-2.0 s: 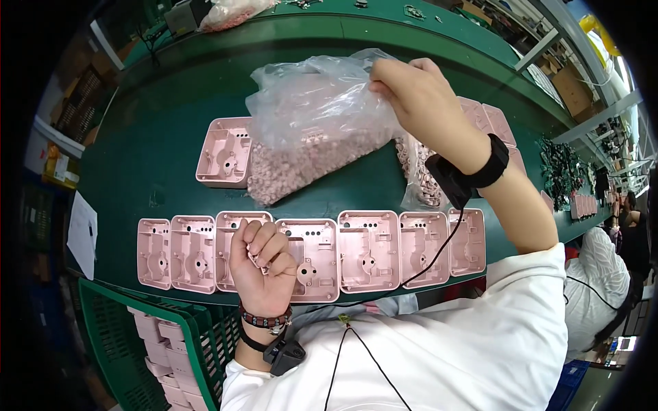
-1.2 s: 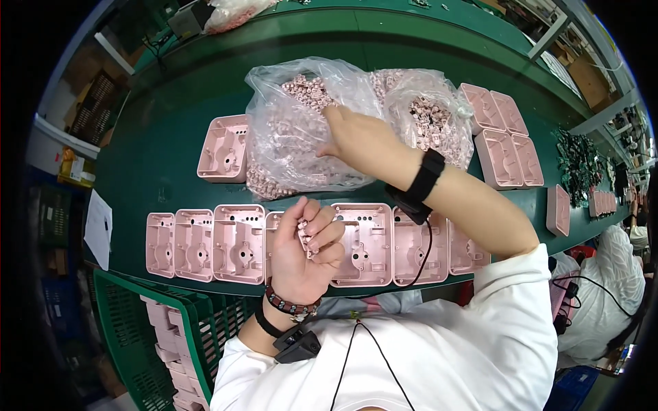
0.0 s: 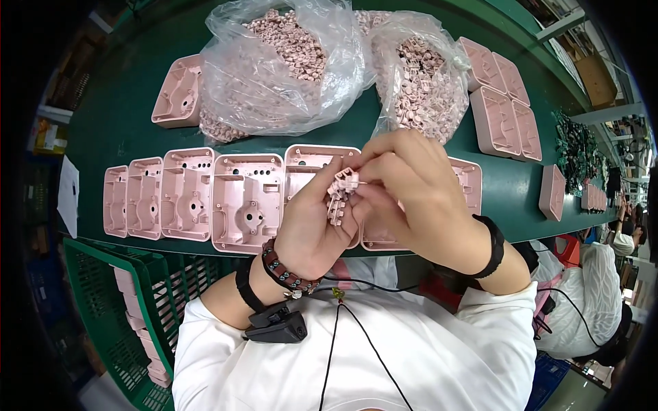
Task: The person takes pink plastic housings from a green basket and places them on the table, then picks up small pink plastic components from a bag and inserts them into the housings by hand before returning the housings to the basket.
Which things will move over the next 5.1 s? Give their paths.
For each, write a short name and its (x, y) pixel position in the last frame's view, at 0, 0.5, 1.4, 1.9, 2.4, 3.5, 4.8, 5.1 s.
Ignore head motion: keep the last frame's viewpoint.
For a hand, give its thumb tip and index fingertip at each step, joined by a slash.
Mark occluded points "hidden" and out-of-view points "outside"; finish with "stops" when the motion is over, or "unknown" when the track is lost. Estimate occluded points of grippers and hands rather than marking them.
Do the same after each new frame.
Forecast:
handful of small pink button strips: (340, 195) (396, 248) hidden hidden (351, 236) (355, 229) (328, 260) (324, 261)
small pink button strip: hidden (411, 244) (499, 168) (474, 170) (453, 172) stops
small pink button strip: hidden hidden hidden hidden hidden (370, 205) (356, 239) (348, 233)
left hand: (333, 160)/(356, 167) (397, 250)/(390, 251) (409, 269)/(402, 254) (388, 258)/(380, 242) (372, 244)/(362, 233) (353, 228)/(357, 215) (358, 281)/(349, 251) (353, 282)/(342, 248)
right hand: (375, 192)/(376, 175) (417, 244)/(415, 232) (498, 190)/(504, 182) (462, 184)/(467, 182) (476, 184)/(472, 176) (360, 237)/(369, 218) (365, 270)/(362, 253) (363, 254)/(366, 237)

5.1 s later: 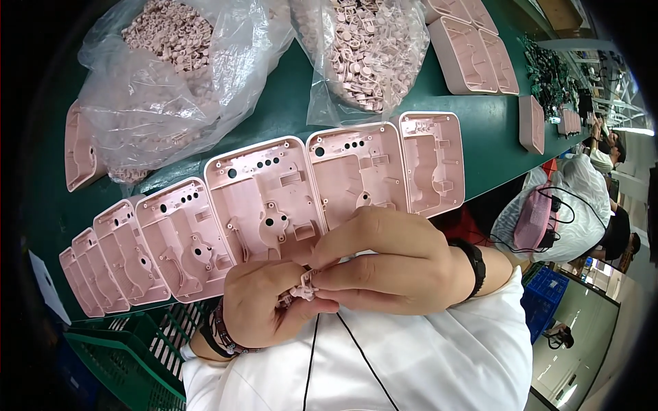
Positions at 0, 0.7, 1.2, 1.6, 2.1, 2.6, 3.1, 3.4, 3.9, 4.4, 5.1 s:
handful of small pink button strips: (292, 294) (224, 300) (218, 297) (200, 296) (180, 311) (169, 287) (156, 305) hidden hidden hidden (128, 313)
small pink button strip: (305, 287) (301, 212) (300, 161) hidden hidden hidden hidden hidden hidden hidden hidden
small pink button strip: hidden hidden (237, 289) (255, 238) hidden hidden hidden hidden hidden hidden hidden
small pink button strip: hidden hidden hidden hidden hidden hidden hidden (152, 297) (159, 283) (168, 245) (183, 201)
left hand: (332, 305)/(307, 274) (263, 311)/(221, 277) (218, 323)/(226, 276) (209, 327)/(220, 278) (168, 332)/(186, 290) (115, 287)/(170, 232) (99, 304)/(160, 237) (153, 293)/(192, 294) (147, 306)/(184, 320) (96, 318)/(107, 310) (104, 316)/(107, 281)
right hand: (333, 283)/(330, 269) (371, 145)/(366, 135) (287, 296)/(247, 296) (288, 239)/(271, 234) (291, 158)/(293, 150) (233, 253)/(204, 236) (194, 307)/(169, 298) (199, 302)/(176, 286) (190, 275)/(178, 269) (205, 190)/(202, 180) (206, 190)/(186, 187)

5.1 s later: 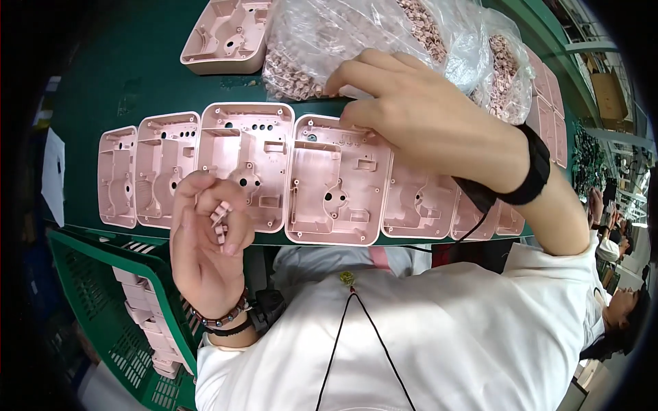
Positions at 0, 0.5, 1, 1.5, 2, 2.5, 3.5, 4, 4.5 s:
pink plastic housing: (167, 166) (167, 166) (167, 166) (167, 166) (167, 166) (167, 166) (167, 166) (161, 161) (201, 157)
pink plastic housing: (246, 166) (246, 166) (246, 166) (246, 166) (246, 166) (246, 166) (246, 166) (230, 160) (288, 165)
pink plastic housing: (337, 183) (337, 183) (337, 183) (337, 183) (337, 183) (337, 183) (337, 183) (337, 183) (385, 190)
pink plastic housing: (419, 200) (419, 200) (419, 200) (419, 200) (419, 200) (419, 200) (419, 200) (419, 200) (461, 196)
pink plastic housing: (475, 216) (475, 216) (475, 216) (475, 216) (475, 216) (475, 216) (475, 216) (475, 216) (514, 211)
pink plastic housing: (511, 219) (511, 219) (511, 219) (511, 219) (511, 219) (511, 219) (507, 202) (506, 197) (535, 211)
handful of small pink button strips: (220, 221) (267, 236) (221, 245) (188, 251) (206, 265) (212, 269) hidden hidden hidden
small pink button strip: hidden (267, 219) (259, 214) (259, 175) (260, 146) (262, 124) (270, 120) hidden hidden
left hand: (174, 211)/(211, 170) (222, 216)/(285, 168) (266, 219)/(267, 206) (158, 240)/(168, 210) (225, 235)/(219, 229) (227, 240)/(223, 234) (253, 225)/(249, 209) (191, 181)/(177, 167) (226, 184)/(227, 167)
right hand: (378, 142)/(360, 130) (309, 215)/(292, 199) (297, 205)/(290, 195) (269, 115)/(269, 108) (269, 115)/(263, 110) (273, 105)/(259, 103) (487, 236)/(475, 189) (515, 218)/(529, 201) (536, 226)/(543, 216)

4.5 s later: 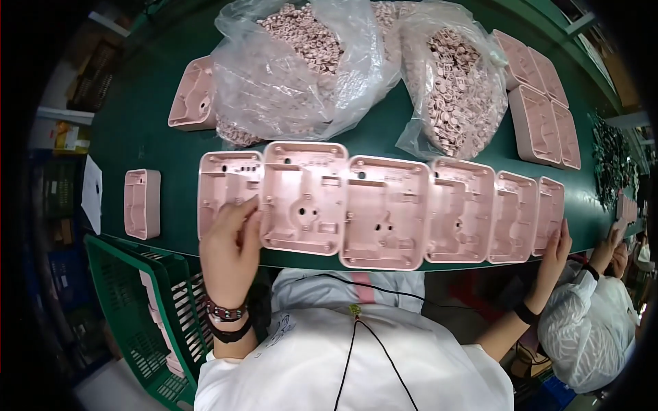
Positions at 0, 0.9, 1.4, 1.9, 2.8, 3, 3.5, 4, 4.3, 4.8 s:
pink plastic housing: (142, 204) (152, 197) (194, 206) stops
pink plastic housing: (229, 193) (244, 203) stops
pink plastic housing: (304, 198) (324, 195) stops
pink plastic housing: (513, 217) (529, 215) stops
left hand: (251, 215)/(251, 202) (164, 207)/(155, 200) (214, 225)/(200, 186) (139, 229)/(245, 181) (178, 193)/(238, 189) (118, 202)/(126, 210) (126, 225)/(130, 228) (127, 225)/(131, 229) (129, 236)/(133, 240) (134, 231)/(138, 233)
right hand: (555, 231)/(562, 219) (568, 239)/(573, 227) (352, 266)/(344, 249) (245, 273)/(232, 239) (241, 269)/(221, 263) (261, 177)/(256, 166) (281, 172)/(286, 165) (289, 35)/(281, 30) (296, 61)/(287, 50) (286, 35)/(299, 29)

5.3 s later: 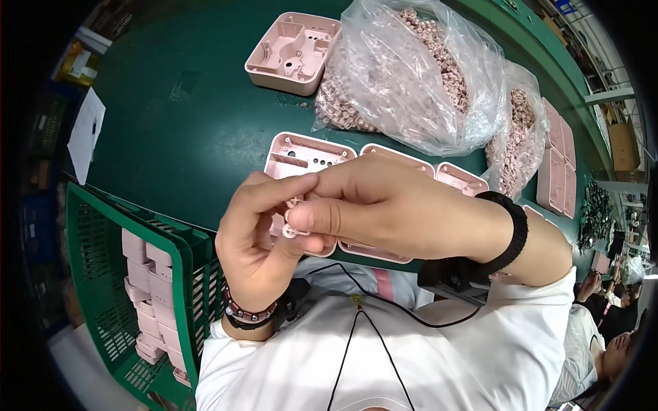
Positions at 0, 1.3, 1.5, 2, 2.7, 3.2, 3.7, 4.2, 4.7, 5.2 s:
few small pink button strips: (291, 221) (463, 234) (445, 232) (415, 157) (520, 185) (532, 230) (519, 223) (550, 268) hidden hidden
small round pink button: hidden hidden hidden hidden hidden (580, 266) (556, 237) (554, 278) hidden hidden
left hand: (325, 240)/(301, 171) (472, 245)/(457, 236) (453, 243)/(439, 236) (433, 156)/(401, 165) (516, 191)/(505, 185) (532, 237)/(527, 232) (521, 229)/(513, 226) (555, 281)/(548, 270) (557, 273)/(548, 277) (553, 256)/(540, 270)
right hand: (287, 221)/(323, 237) (555, 233)/(564, 220) (529, 147)/(526, 140) (493, 117)/(487, 113) (560, 210)/(564, 189) (581, 270)/(584, 263) (557, 239)/(561, 234) (555, 283)/(561, 274) (571, 265)/(577, 267) (563, 269)/(565, 272)

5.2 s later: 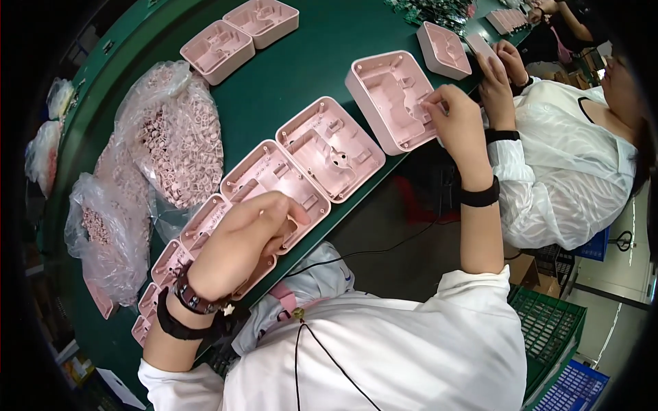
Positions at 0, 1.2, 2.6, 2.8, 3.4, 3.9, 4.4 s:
pink plastic housing: (395, 102) (306, 309) (292, 282) (274, 246) (361, 54) (238, 111) (238, 111)
few small pink button strips: hidden (244, 317) hidden (224, 302) (162, 327) (160, 330) (163, 350)
small round pink button: hidden hidden (229, 254) (207, 232) hidden hidden hidden
left hand: (280, 196)/(300, 222) (264, 333)/(266, 290) (253, 328)/(249, 276) (236, 313)/(234, 265) (172, 331)/(163, 322) (148, 338)/(170, 323) (157, 363)/(168, 348)
right hand: (428, 103)/(436, 101) (276, 267)/(253, 258) (304, 322)/(288, 254) (320, 238)/(305, 178) (380, 44)/(377, 42) (207, 350)/(171, 341) (183, 354)/(159, 354)

